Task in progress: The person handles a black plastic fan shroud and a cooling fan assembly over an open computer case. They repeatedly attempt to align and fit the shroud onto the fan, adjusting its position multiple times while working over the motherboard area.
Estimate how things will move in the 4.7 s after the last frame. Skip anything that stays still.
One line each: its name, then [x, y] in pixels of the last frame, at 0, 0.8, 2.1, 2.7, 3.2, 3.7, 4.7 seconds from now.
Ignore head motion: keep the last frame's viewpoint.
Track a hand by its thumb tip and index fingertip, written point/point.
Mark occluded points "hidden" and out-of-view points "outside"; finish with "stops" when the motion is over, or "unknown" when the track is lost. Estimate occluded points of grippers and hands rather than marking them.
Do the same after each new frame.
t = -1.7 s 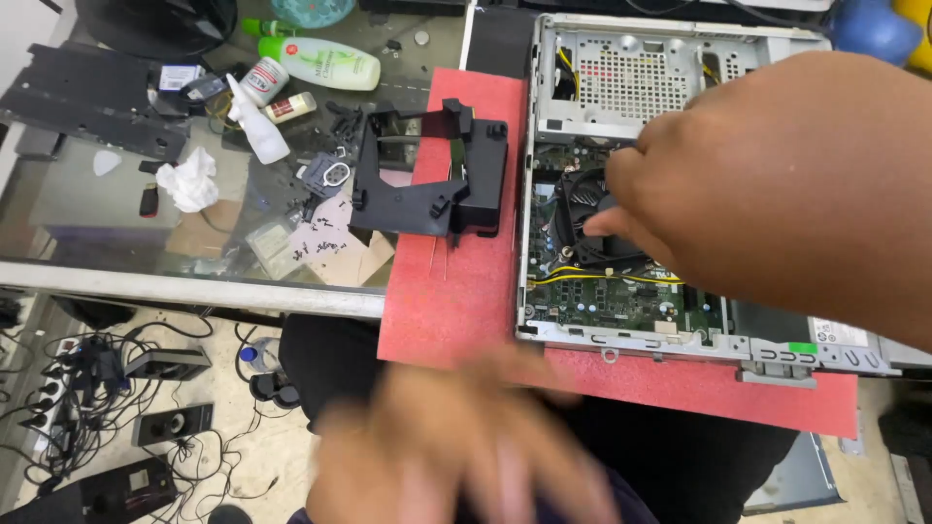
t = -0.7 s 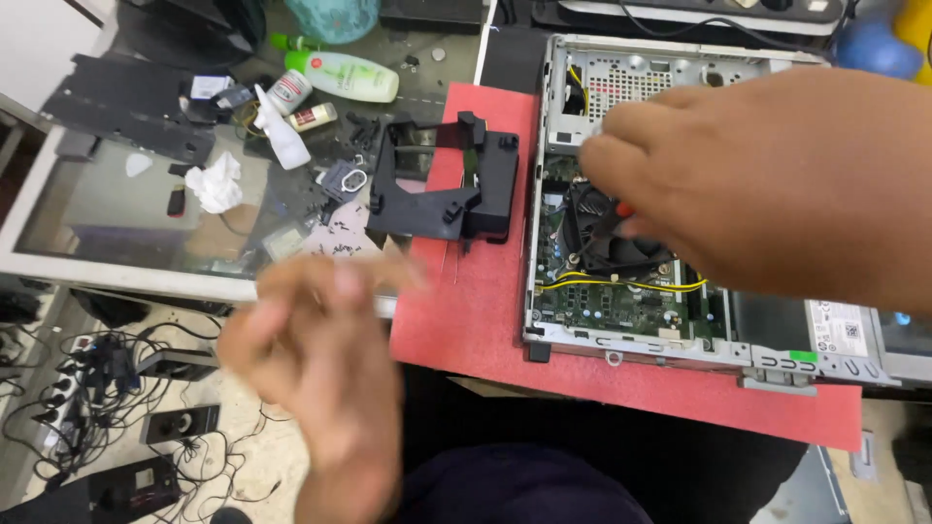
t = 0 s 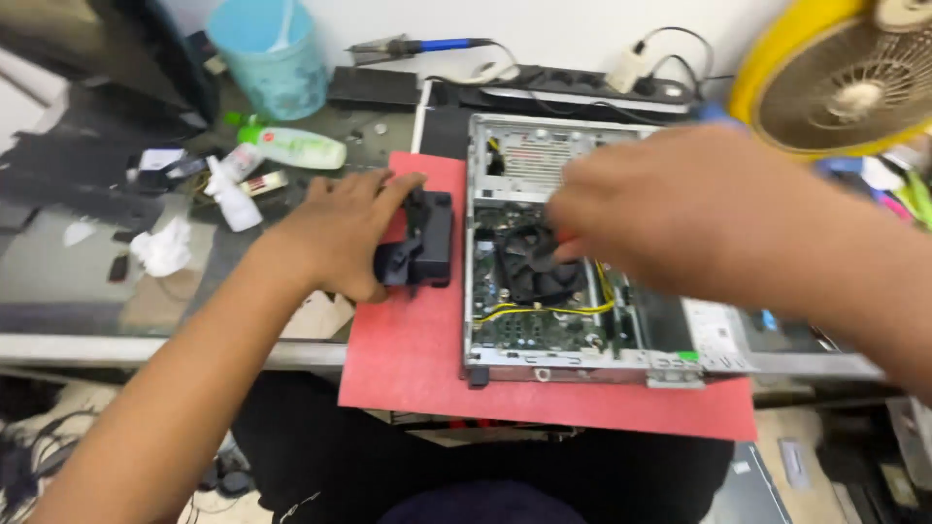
black plastic fan shroud: [414, 240] [424, 234] [376, 196] [413, 237] [428, 216] [552, 224] [601, 257]
red-handled screwdriver: [564, 234] [738, 246] [728, 239] hidden hidden hidden hidden
left hand: [385, 301]/[419, 181] [382, 305]/[431, 176] [187, 217]/[373, 145] [368, 210]/[505, 137] [408, 167]/[496, 164] [541, 292]/[550, 103] [603, 347]/[614, 148]
right hand: [581, 253]/[600, 227] [758, 268]/[757, 250] [676, 240]/[661, 212] [570, 247]/[588, 210] [637, 209]/[654, 248] [590, 337]/[573, 304] [654, 229]/[633, 8]

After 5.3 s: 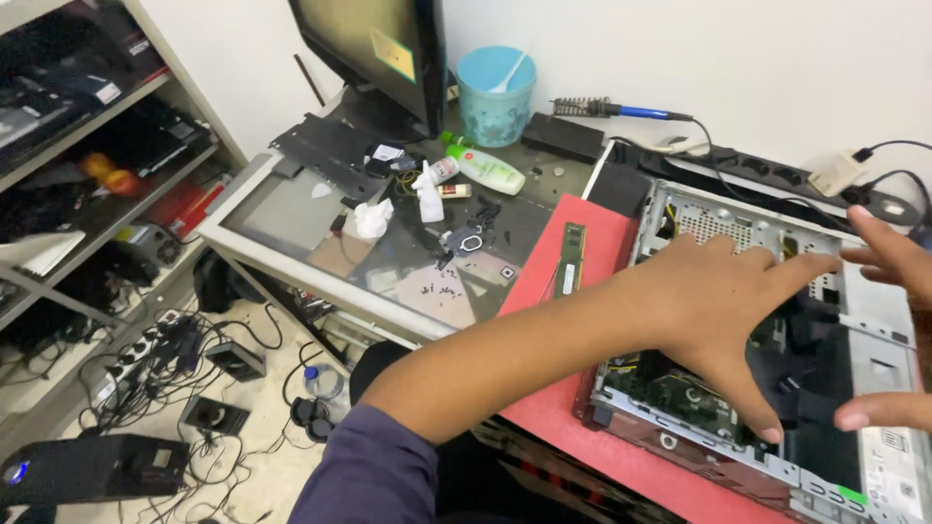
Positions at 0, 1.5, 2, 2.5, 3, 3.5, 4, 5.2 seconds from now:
black plastic fan shroud: [794, 357] [810, 337] [821, 277] outside [864, 327] [713, 292] [724, 298] [764, 287]
left hand: [772, 444]/[842, 252] [784, 417]/[828, 250] [886, 328]/[761, 184] [777, 356]/[772, 184] [725, 339]/[777, 222] [659, 344]/[695, 254] [667, 346]/[698, 282] [699, 341]/[727, 304]
right hand: [840, 419]/[862, 219] [811, 482]/[827, 440] [718, 378]/outside outside/[920, 248] outside/[807, 213] [797, 416]/[754, 394] [738, 475]/[742, 427] [779, 508]/[796, 456]

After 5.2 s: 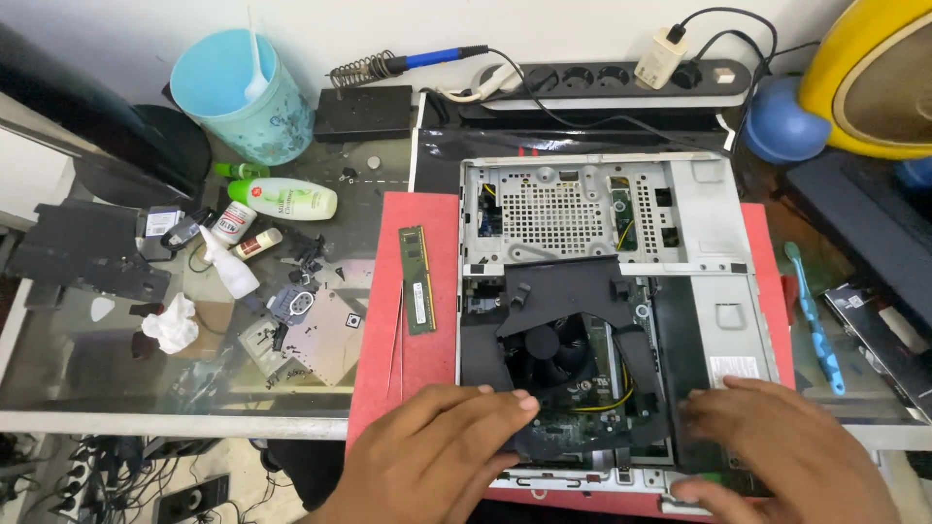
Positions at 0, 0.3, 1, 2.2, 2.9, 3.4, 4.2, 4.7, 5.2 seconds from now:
black plastic fan shroud: [565, 349] [571, 356] [564, 356] [645, 339] [629, 297] [563, 321] [423, 338] [458, 297] [460, 305]
yellow and black power cable: [619, 400] [619, 400] [619, 400] [619, 400] [619, 400] [619, 400] [594, 415] [585, 425] [568, 396]
left hand: [512, 447]/[522, 405] [506, 434]/[521, 393] [497, 420]/[520, 390] [472, 413]/[482, 382] [524, 468]/[497, 435] [506, 501]/[466, 456] [343, 454]/[257, 297] [345, 368]/[341, 254] [364, 347]/[364, 268]
right hand: [669, 495]/[678, 422] [645, 470]/[649, 359] [636, 473]/[640, 392] [713, 440]/[730, 274] [688, 415]/[729, 260] [650, 452]/[677, 270] [603, 444]/[599, 415] [607, 438]/[589, 421] [628, 385]/[580, 382]

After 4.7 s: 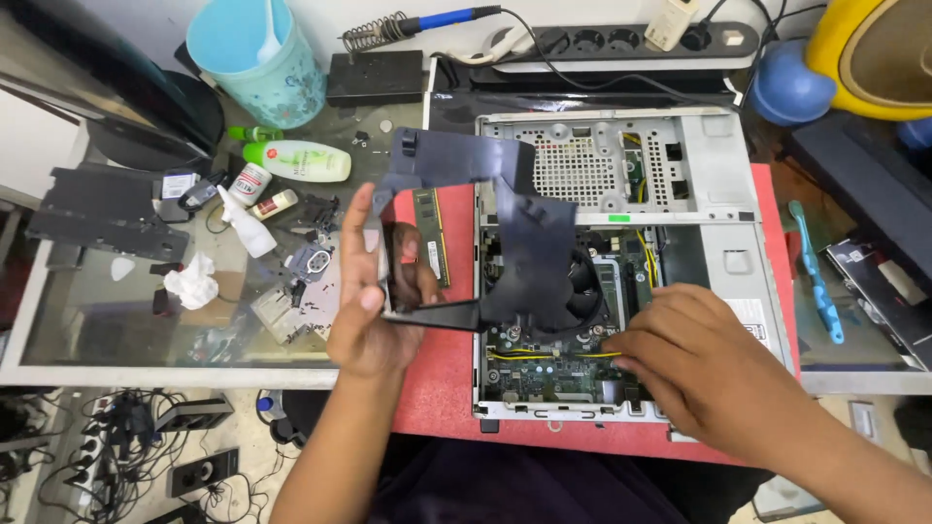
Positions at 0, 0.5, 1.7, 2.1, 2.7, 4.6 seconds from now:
black plastic fan shroud: [481, 233] [480, 247] [550, 245] [552, 246] [506, 226] [487, 311]
yellow and black power cable: [600, 355] [585, 331] [613, 334] [612, 337] [645, 342] [823, 255]
left hand: [377, 294]/[367, 195] [391, 281]/[386, 213] [478, 296]/[445, 205] [520, 370]/[493, 166] [463, 314]/[447, 152] [427, 305]/[414, 238]
right hand: [622, 365]/[605, 350] [641, 318]/[596, 316] [625, 350]/[617, 310] [629, 346]/[617, 309] [640, 365]/[633, 330] outside

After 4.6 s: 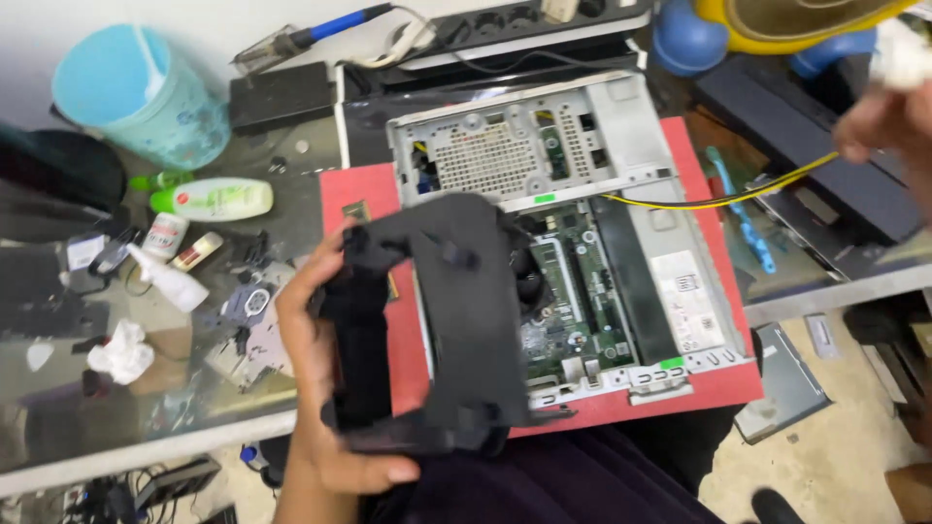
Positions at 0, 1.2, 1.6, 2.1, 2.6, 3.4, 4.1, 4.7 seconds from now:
black plastic fan shroud: [425, 320] [535, 294] [536, 297] [520, 299] [410, 315] [435, 352] [506, 341] [523, 342]
yellow and black power cable: [735, 196] [718, 213] [718, 213] [718, 213] [694, 230] [642, 312] [692, 222] [647, 379]
left hand: [361, 329]/[334, 263] [536, 399]/[459, 239] [533, 393]/[456, 245] [511, 392]/[442, 239] [373, 432]/[350, 237] [370, 364]/[386, 251] [390, 384]/[500, 224] [440, 361]/[554, 223]
right hand: [909, 90]/[859, 103] [782, 303]/[756, 248] [774, 314]/[755, 253] [731, 396]/[720, 285] [690, 326]/[677, 277] [639, 379]/[668, 351] [713, 287]/[711, 257] [615, 351]/[576, 287]

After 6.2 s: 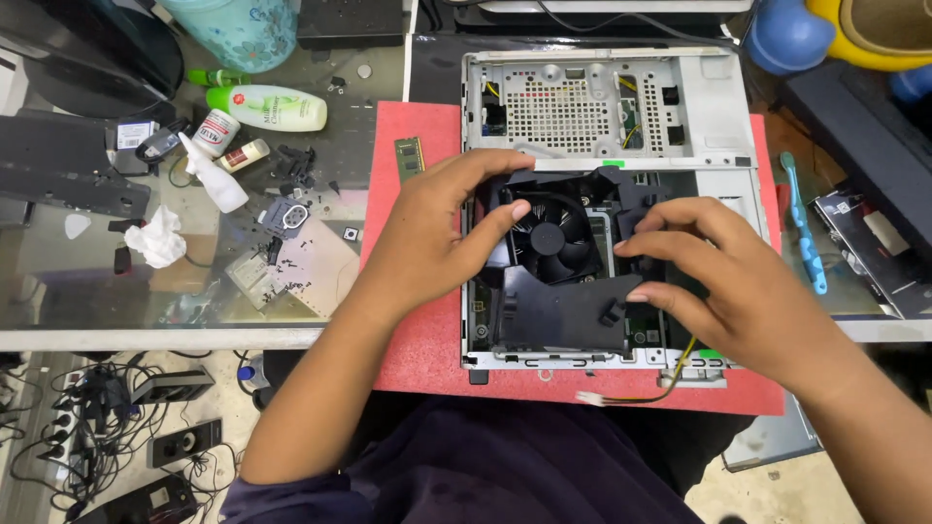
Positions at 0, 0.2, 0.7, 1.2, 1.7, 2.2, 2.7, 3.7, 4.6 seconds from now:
black plastic fan shroud: [568, 262] [568, 259] [567, 243] [597, 254] [581, 254] [563, 260] [559, 269] [578, 239] [600, 269]
left hand: [522, 207]/[530, 165] [525, 205]/[532, 161] [476, 222]/[445, 164] [531, 420]/[430, 326] [525, 274]/[506, 182] [524, 271]/[508, 221] [535, 279]/[508, 225] [526, 240]/[511, 202] [513, 277]/[499, 184]
right hand: [638, 293]/[622, 248] [641, 292]/[629, 241] [763, 344]/[797, 182] [672, 312]/[657, 264] [654, 211]/[618, 180] [633, 227]/[604, 175] [639, 241]/[631, 173] [650, 181]/[652, 131] [673, 324]/[686, 294]

